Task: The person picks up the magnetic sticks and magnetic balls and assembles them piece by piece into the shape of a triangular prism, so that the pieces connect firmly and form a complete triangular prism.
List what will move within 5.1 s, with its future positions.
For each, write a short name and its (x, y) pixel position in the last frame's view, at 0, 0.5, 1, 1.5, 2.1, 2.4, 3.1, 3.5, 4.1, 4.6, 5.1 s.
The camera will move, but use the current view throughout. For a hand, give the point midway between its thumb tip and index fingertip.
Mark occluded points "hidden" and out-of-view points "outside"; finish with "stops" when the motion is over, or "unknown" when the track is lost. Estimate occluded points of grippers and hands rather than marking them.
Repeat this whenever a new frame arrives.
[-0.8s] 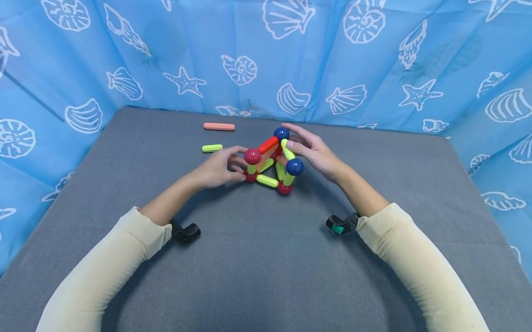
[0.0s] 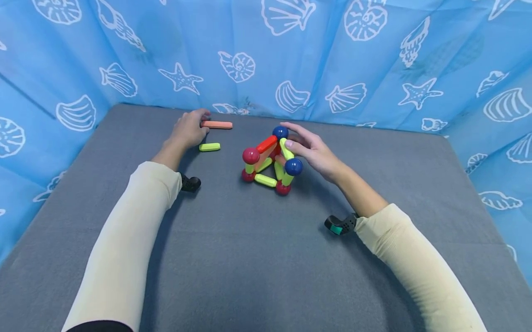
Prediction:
long peach magnetic stick: (218, 125) (216, 128) (217, 154) (252, 178) (264, 175) stops
short lime-green magnetic stick: (209, 147) (209, 147) (209, 147) (209, 147) (209, 147) (209, 147) (209, 147) (212, 151) (210, 150) (226, 129) (264, 158)
left hand: (214, 120) (213, 117) (213, 134) (244, 161) (256, 162) (256, 158) (246, 157) (218, 145) (214, 142) (228, 126) (269, 151)

